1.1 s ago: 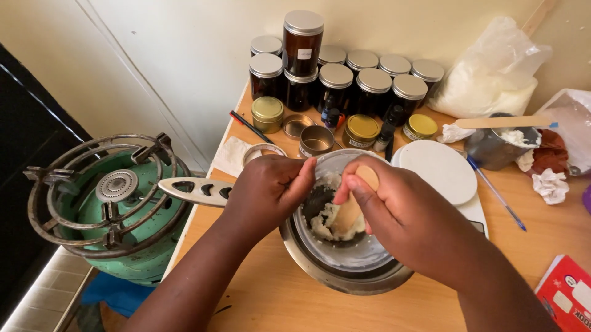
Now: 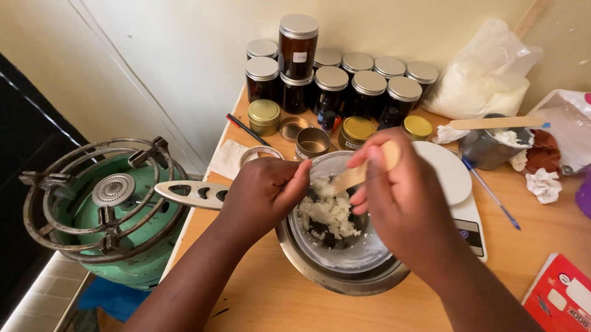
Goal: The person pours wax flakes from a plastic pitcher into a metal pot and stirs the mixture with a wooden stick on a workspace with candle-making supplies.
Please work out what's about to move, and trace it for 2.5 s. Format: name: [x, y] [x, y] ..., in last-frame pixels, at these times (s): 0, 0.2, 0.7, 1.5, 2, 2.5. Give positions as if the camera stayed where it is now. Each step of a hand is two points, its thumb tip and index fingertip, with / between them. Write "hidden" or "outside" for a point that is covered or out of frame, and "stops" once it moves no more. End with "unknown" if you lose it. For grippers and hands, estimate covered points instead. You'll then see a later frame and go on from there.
wooden stirring stick: [363, 170] [349, 191] [352, 178] [355, 180] [353, 196] [352, 181]
right hand: [369, 155]/[357, 162] [356, 161]/[346, 179] [353, 175]/[335, 175] [353, 175]/[337, 181] [360, 164]/[346, 191] [353, 184]/[328, 186]

